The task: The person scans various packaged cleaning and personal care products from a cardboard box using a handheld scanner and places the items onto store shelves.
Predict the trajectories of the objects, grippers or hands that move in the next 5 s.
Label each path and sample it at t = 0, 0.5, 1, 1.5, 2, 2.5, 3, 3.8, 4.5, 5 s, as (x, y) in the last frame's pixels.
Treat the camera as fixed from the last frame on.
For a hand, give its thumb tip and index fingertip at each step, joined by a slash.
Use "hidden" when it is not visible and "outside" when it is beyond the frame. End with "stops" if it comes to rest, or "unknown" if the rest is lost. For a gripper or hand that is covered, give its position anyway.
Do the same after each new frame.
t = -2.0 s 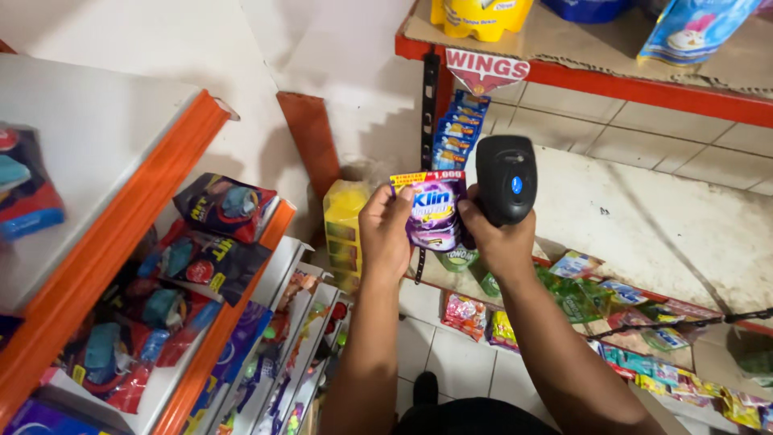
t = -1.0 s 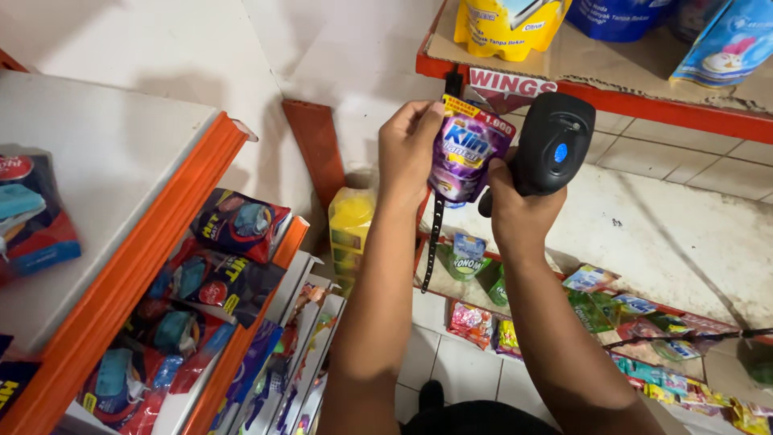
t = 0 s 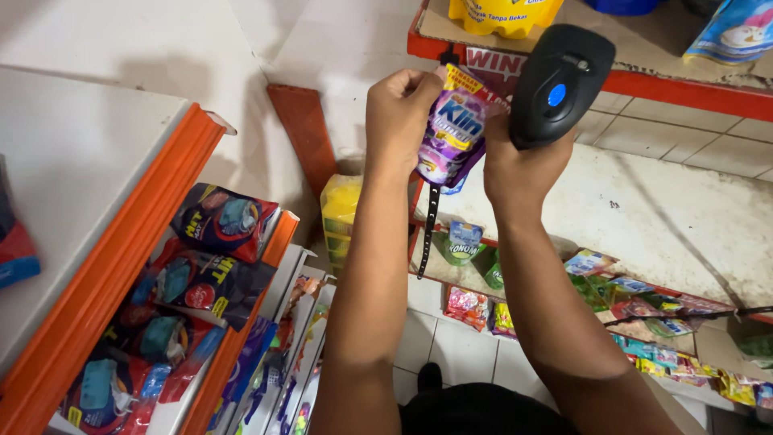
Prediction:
black handheld barcode scanner: (559, 87) (551, 79) (547, 92) (576, 241) outside outside outside outside stops
purple Klin floor cleaner pouch: (455, 127) (446, 127) (450, 131) (400, 210) stops
left hand: (441, 70)/(443, 89) (432, 70)/(434, 88) (432, 86)/(431, 103) (432, 178)/(426, 174) (547, 361)/(542, 366) outside outside outside/(601, 429) outside outside
right hand: (497, 108)/(529, 93) (494, 104)/(521, 91) (493, 114)/(523, 99) (531, 254)/(546, 240) outside outside outside outside stops

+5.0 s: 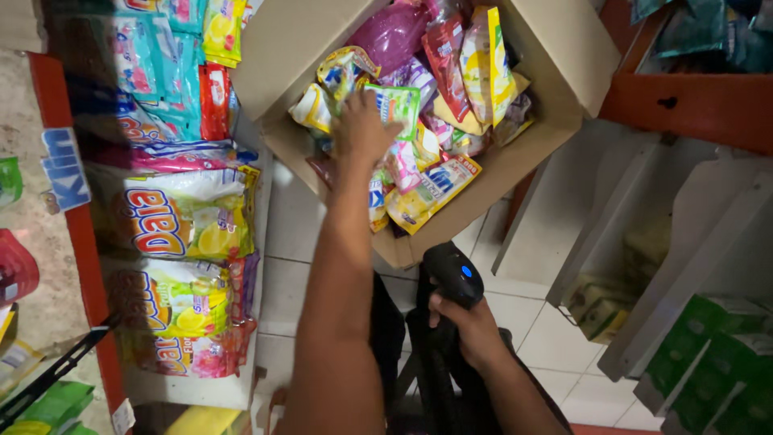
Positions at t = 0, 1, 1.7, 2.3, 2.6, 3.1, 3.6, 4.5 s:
black handheld barcode scanner: (454, 274) outside hidden hidden hidden hidden hidden hidden
right hand: (433, 305)/(433, 287) outside unknown

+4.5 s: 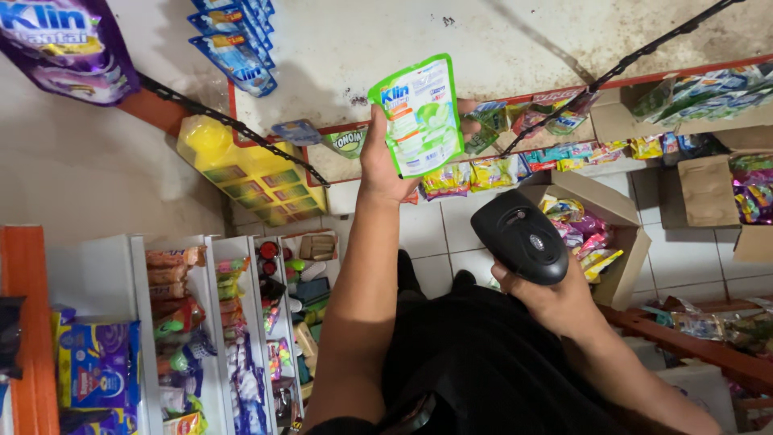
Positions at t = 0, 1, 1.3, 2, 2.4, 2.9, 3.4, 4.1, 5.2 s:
black handheld barcode scanner: (521, 237) (306, 154) (267, 130) (239, 114) (236, 109) (247, 108) (204, 90) (197, 81) (206, 85)
green Klin floor cleaner pouch: (418, 116) (263, 207) (226, 177) (205, 157) (206, 155) (218, 150) (195, 141) (198, 144) (198, 154)
left hand: (369, 106)/(443, 85) (234, 193)/(227, 176) (194, 158)/(204, 158) (178, 126)/(186, 126) (183, 121)/(191, 127) (191, 125)/(201, 130) (167, 114)/(172, 115) (173, 115)/(174, 107) (170, 130)/(168, 123)
right hand: (500, 276)/(506, 252) (291, 194)/(292, 173) (255, 174)/(258, 161) (224, 149)/(232, 150) (225, 147)/(230, 147) (241, 145)/(243, 147) (200, 129)/(209, 103) (184, 111)/(190, 84) (195, 127)/(197, 99)

